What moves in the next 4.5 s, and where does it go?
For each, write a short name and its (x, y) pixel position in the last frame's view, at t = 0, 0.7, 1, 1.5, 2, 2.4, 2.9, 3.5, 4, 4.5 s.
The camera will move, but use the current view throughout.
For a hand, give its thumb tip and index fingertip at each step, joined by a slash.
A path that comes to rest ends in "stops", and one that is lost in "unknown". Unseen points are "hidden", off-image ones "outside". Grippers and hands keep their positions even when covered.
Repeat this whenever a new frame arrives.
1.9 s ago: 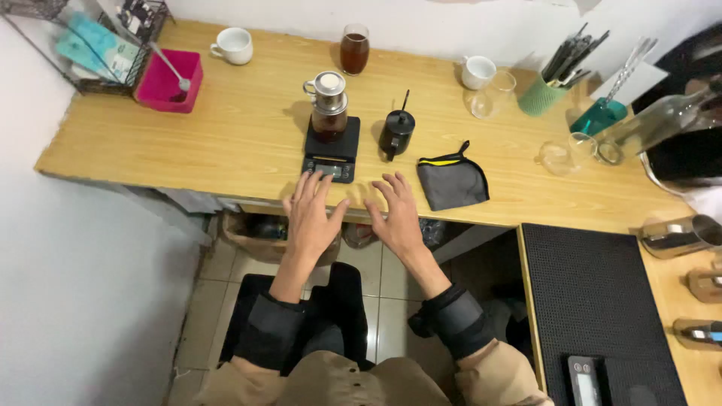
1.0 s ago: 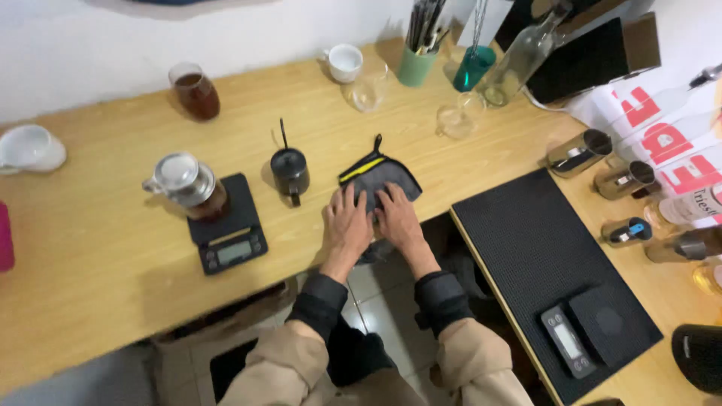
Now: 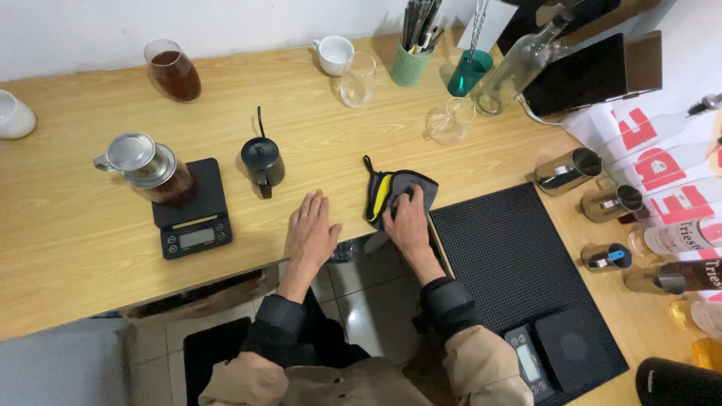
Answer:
grey cloth with yellow stripe: (399, 197) (376, 173) (341, 160) (300, 203) (371, 191) (374, 189) (375, 190) stops
small black gooseneck kettle: (263, 162) (263, 162) (250, 162) (244, 163) (268, 164) (267, 168) stops
round metal filter lid: (131, 151) (131, 151) (131, 151) (131, 151) (131, 151) (131, 151) (131, 151) (131, 151) (131, 151) (107, 157)
left hand: (340, 226)/(324, 197) (277, 213)/(248, 204) (271, 197)/(260, 192) (250, 194)/(252, 197) (277, 192)/(277, 193) (291, 187)/(291, 196) (277, 205)/(264, 194) (164, 207)/(144, 196) (103, 181)/(50, 150) (127, 174)/(88, 133)
right hand: (387, 210)/(398, 201) (346, 182)/(376, 150) (318, 177)/(333, 141) (299, 233)/(280, 211) (351, 206)/(362, 174) (352, 200)/(366, 170) (350, 198)/(368, 170) (278, 186)/(283, 183) (165, 185)/(167, 158) (133, 194)/(133, 133)

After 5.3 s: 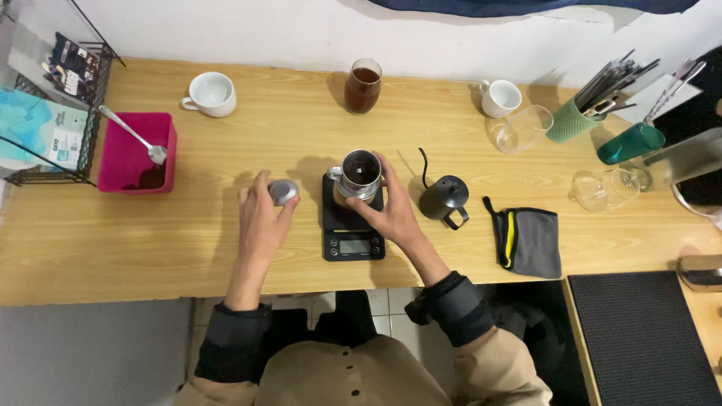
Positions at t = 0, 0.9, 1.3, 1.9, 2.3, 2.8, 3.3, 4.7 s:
round metal filter lid: (282, 192) (277, 213) stops
left hand: (297, 200)/(269, 172) (303, 194)/(289, 175) (361, 172)/(358, 164) (365, 162)/(363, 164) (361, 164)/(362, 166) (360, 169)/(362, 169) stops

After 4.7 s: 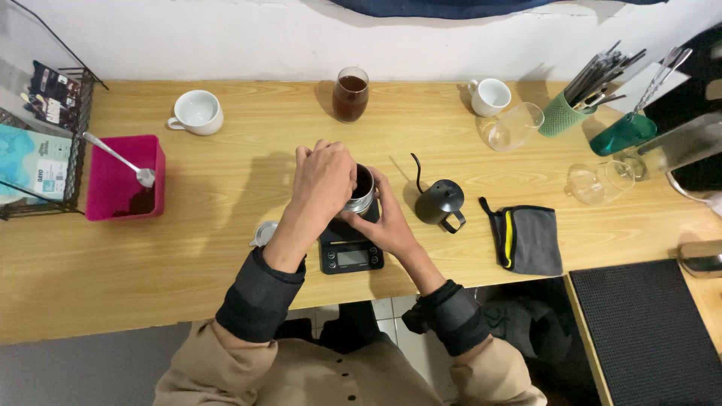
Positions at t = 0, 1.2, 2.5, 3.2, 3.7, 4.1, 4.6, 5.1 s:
round metal filter lid: (266, 233) (266, 233) (273, 234) (295, 207) (344, 184) (355, 185) stops
left hand: (349, 179)/(349, 186) (351, 181)/(349, 180) (284, 242)/(265, 222) (299, 204)/(296, 188) (347, 179)/(348, 163) (358, 178)/(357, 164) (369, 202)/(358, 163) (371, 202)/(351, 162)

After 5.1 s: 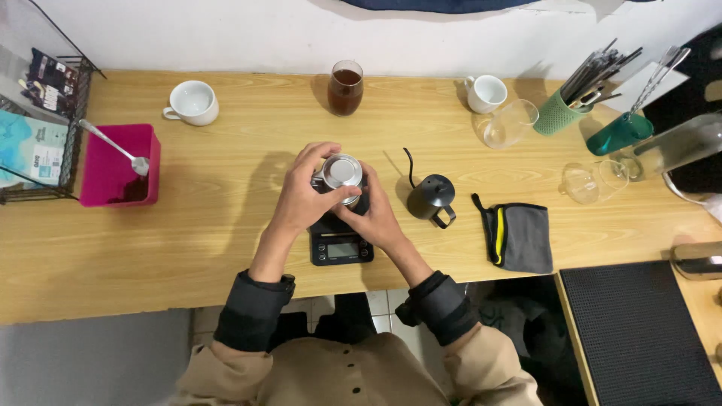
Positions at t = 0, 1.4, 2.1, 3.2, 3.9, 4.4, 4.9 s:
round metal filter lid: (342, 171) (341, 158) (338, 152) (336, 153) (337, 164) stops
metal phin coffee filter: (343, 182) (346, 165) (345, 158) (343, 159) (344, 170) stops
left hand: (357, 190)/(338, 150) (316, 167)/(323, 187) (311, 163)/(327, 179) (311, 163)/(327, 179) (314, 174)/(330, 185) stops
right hand: (334, 206)/(350, 161) (331, 215)/(341, 176) (329, 215)/(340, 175) (328, 216)/(340, 176) stops

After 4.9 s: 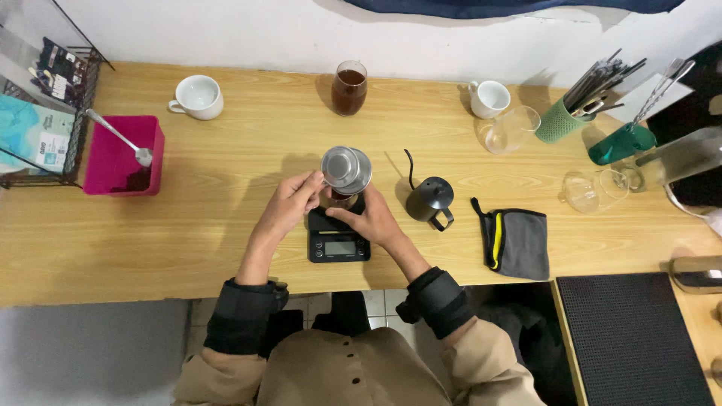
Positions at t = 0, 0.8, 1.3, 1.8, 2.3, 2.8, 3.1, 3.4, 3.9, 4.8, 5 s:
round metal filter lid: (341, 166) (338, 164) (329, 172) (308, 177) (268, 190) (254, 204) stops
metal phin coffee filter: (346, 171) (344, 170) (333, 182) (312, 186) (273, 197) (257, 210) stops
left hand: (318, 174)/(331, 187) (314, 173)/(326, 187) (305, 177)/(310, 198) (284, 184)/(294, 200) (250, 202)/(261, 220) (243, 215)/(253, 231) (241, 218)/(250, 230) (234, 223)/(225, 227) (266, 227)/(266, 239) (362, 209)/(326, 170) (360, 204)/(329, 171)
right hand: (329, 214)/(343, 179) (328, 214)/(340, 178) (326, 213)/(345, 166) (325, 213)/(344, 166) (326, 213)/(356, 159) (336, 226)/(366, 180) (346, 231)/(374, 192) (357, 231)/(373, 207) (374, 235)/(371, 249) (369, 251)/(384, 220) (368, 249)/(384, 218)

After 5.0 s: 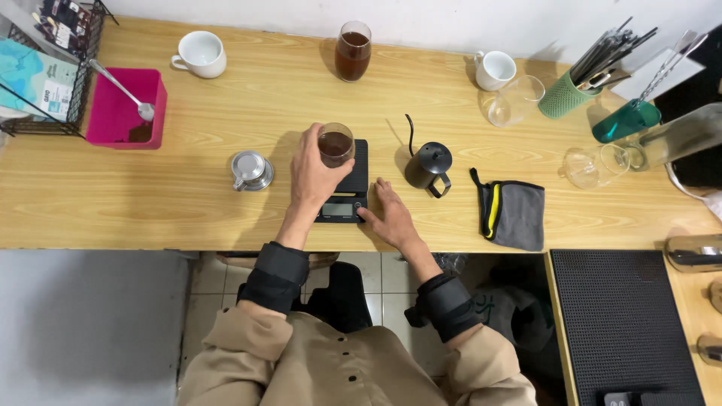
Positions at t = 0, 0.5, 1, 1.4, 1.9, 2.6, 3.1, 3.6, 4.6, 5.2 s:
stemless glass of coffee: (335, 147) (287, 131) (278, 137) stops
left hand: (351, 161)/(321, 125) (311, 143)/(272, 111) (301, 148)/(260, 118) (342, 202)/(314, 161) (342, 223)/(306, 170) (354, 223)/(318, 170) (353, 223)/(319, 173) (353, 225)/(320, 174) stops
right hand: (359, 211)/(378, 181) (359, 212)/(377, 182) (359, 215)/(376, 184) (356, 222)/(380, 178) (361, 223)/(375, 184) (371, 221)/(369, 207) (362, 222)/(383, 188) (361, 223)/(381, 188) (363, 223)/(385, 191) (365, 223)/(384, 194)

